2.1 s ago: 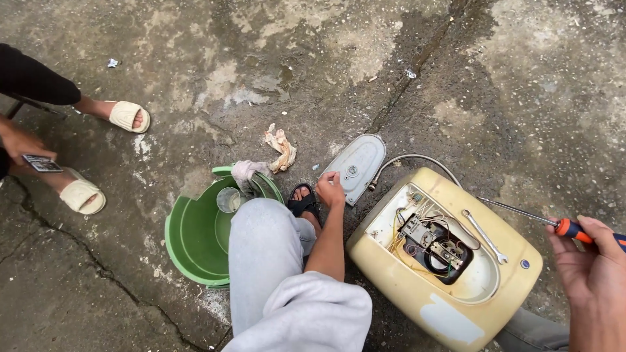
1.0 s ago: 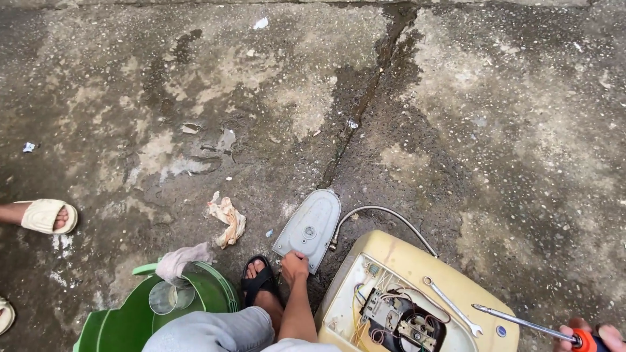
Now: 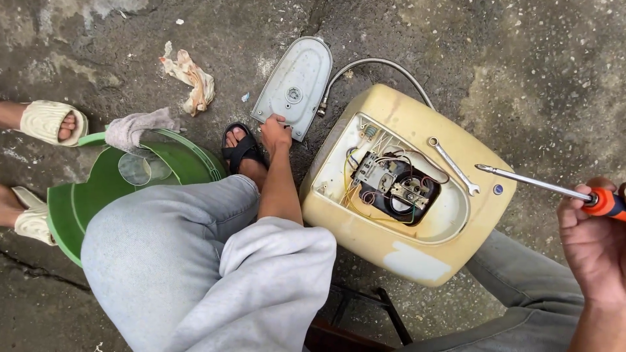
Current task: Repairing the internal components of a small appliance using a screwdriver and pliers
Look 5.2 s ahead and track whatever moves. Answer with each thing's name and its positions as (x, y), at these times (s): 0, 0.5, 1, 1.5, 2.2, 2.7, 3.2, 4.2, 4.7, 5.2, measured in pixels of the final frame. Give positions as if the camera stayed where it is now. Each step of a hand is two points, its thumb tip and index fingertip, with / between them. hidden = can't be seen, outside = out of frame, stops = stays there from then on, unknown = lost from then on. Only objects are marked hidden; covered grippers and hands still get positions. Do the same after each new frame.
orange and navy handled screwdriver: (600, 201) (565, 196) (524, 201) (507, 227) (423, 219) (367, 200) (357, 230) (326, 189) stops
silver combination wrench: (454, 166) (454, 166) (454, 166) (454, 166) (454, 166) (454, 166) (453, 149) (438, 206) (451, 217) (463, 225)
left hand: (286, 130)/(284, 122) (291, 119)/(281, 106) (417, 139)/(416, 131) (446, 229)/(438, 229) (421, 240)/(421, 216) (390, 218)/(375, 203) (377, 255)/(368, 233) (344, 218)/(339, 201) stops
right hand: outside (602, 194)/(613, 190) (533, 192)/(546, 186) (526, 220)/(526, 217) (458, 208)/(444, 214) (463, 157)/(462, 157) (439, 141)/(450, 140) (447, 189)/(461, 190) (465, 199)/(478, 198) (487, 206)/(500, 208)

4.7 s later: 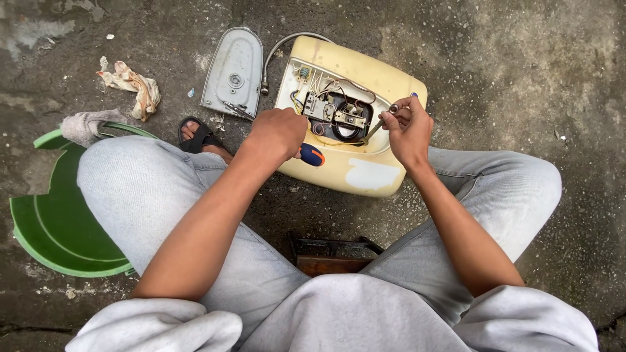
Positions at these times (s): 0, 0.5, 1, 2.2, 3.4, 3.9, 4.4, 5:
orange and navy handled screwdriver: (277, 135) (276, 135) (277, 136) (278, 136) (283, 131) (300, 140) (359, 160) (360, 161)
silver combination wrench: (379, 125) (389, 129) (371, 104) hidden hidden (349, 103) (353, 105) (355, 104)
left hand: (297, 154)/(290, 140) (296, 155)/(290, 142) (296, 157)/(289, 146) (292, 138)/(288, 146) (298, 138)/(292, 141) (316, 168)/(312, 157) (382, 196)/(358, 175) (377, 195)/(355, 175)
right hand: (387, 113)/(395, 109) (404, 113)/(413, 112) (380, 95)/(390, 92) (367, 106)/(364, 100) (370, 117)/(374, 120) (354, 100)/(353, 114) (350, 117)/(352, 119) (352, 115)/(351, 119)

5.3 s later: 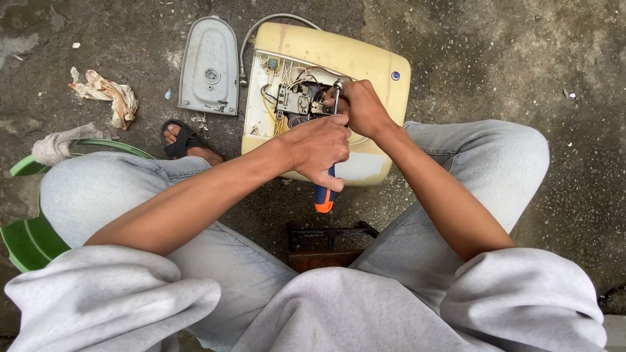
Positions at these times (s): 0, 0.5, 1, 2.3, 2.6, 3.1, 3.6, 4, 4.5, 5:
orange and navy handled screwdriver: (331, 149) (324, 143) (331, 135) (341, 130) (343, 131) (343, 130) (343, 126) (346, 125) (348, 122) (351, 119)
silver combination wrench: (335, 91) (335, 100) (335, 96) (337, 91) (333, 93) (328, 95) (318, 97) (313, 98) (310, 102) (309, 105)
left hand: (345, 184)/(327, 162) (331, 182)/(318, 155) (352, 166)/(328, 150) (368, 140)/(345, 142) (372, 138)/(350, 141) (372, 135)/(351, 139) (369, 129)/(355, 134) (367, 125)/(358, 131) (366, 118)/(359, 126) (365, 108)/(362, 122)
right hand: (332, 103)/(331, 107) (335, 107)/(340, 114) (350, 112)/(341, 102) (331, 175)/(335, 169) (339, 177)/(340, 169) (345, 177)/(344, 172) (355, 176)/(354, 177) (360, 173)/(364, 173) (374, 167)/(382, 167) (388, 160)/(391, 149)

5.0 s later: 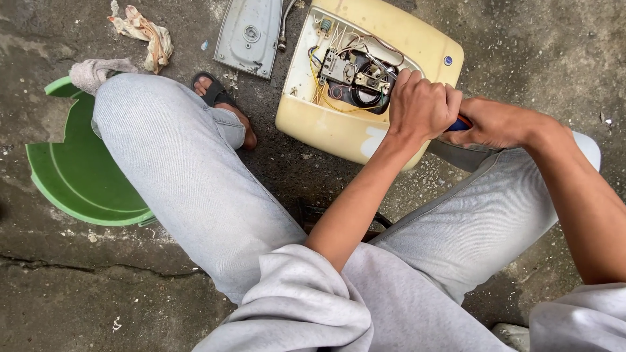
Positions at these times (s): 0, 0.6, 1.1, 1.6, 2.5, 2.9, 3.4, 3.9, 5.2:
orange and navy handled screwdriver: (423, 98) (424, 93) (444, 89) (478, 94) (437, 123) (431, 124) (409, 126) (396, 112) (425, 100)
silver combination wrench: (384, 76) (383, 55) (385, 38) (401, 37) (406, 52) (402, 56) (401, 52) (401, 51) (388, 51)
left hand: (448, 86)/(436, 103) (415, 90)/(403, 96) (381, 46)/(368, 49) (407, 36)/(400, 41) (407, 63)/(410, 60) (404, 65)/(406, 64) (398, 64)/(402, 64) (395, 63)/(401, 63) (391, 62)/(389, 65)
right hand: (453, 146)/(456, 136) (435, 128)/(430, 94) (442, 112)/(443, 84) (469, 111)/(487, 88) (442, 116)/(428, 111) (437, 117)/(424, 114) (415, 124)/(401, 125) (403, 99)/(392, 103) (416, 99)/(414, 100)

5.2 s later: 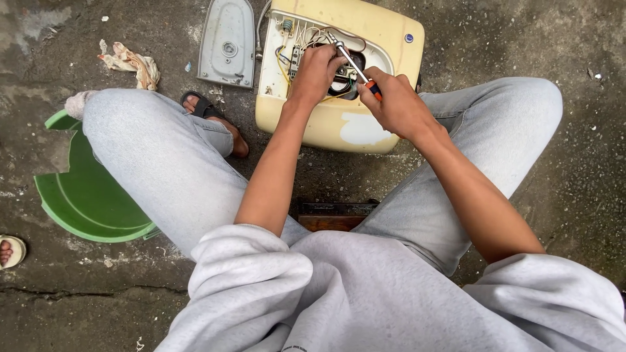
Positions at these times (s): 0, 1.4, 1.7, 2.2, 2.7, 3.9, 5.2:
orange and navy handled screwdriver: (371, 86) (344, 85) (347, 86) (336, 83) (345, 87) (346, 88) (346, 93)
silver combination wrench: (335, 49) (340, 43) (344, 42) (340, 46) (350, 57) (342, 52) (342, 56)
left hand: (341, 59)/(341, 62) (344, 60)/(354, 62) (341, 59)/(354, 60) (347, 57)/(354, 63) (355, 64)/(354, 78) (335, 73)/(339, 70) (336, 76)/(339, 71)
right hand: (361, 87)/(362, 89) (337, 77)/(332, 73) (340, 78)/(338, 83) (329, 72)/(323, 81) (339, 76)/(334, 88) (339, 106)/(353, 58) (340, 108)/(345, 80)

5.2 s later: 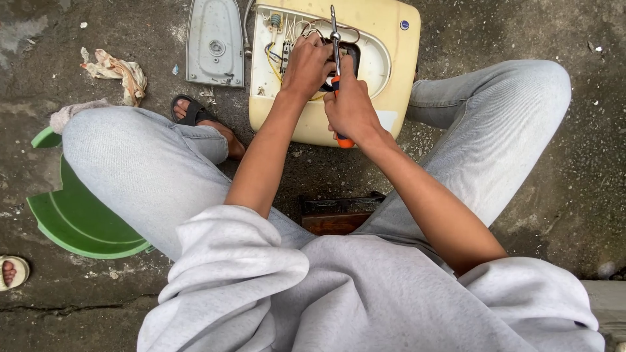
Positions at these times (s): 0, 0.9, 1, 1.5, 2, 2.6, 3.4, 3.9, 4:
orange and navy handled screwdriver: (337, 80) (340, 82) (340, 83) (340, 83) (340, 84) (341, 85) (346, 85) (352, 85) (353, 86)
right hand: (333, 96)/(336, 66) (337, 98)/(338, 71) (336, 98)/(338, 71) (338, 100)/(337, 72) (339, 101)/(338, 73) (343, 102)/(341, 76) (351, 102)/(343, 71) (357, 99)/(350, 76) (359, 99)/(352, 77)

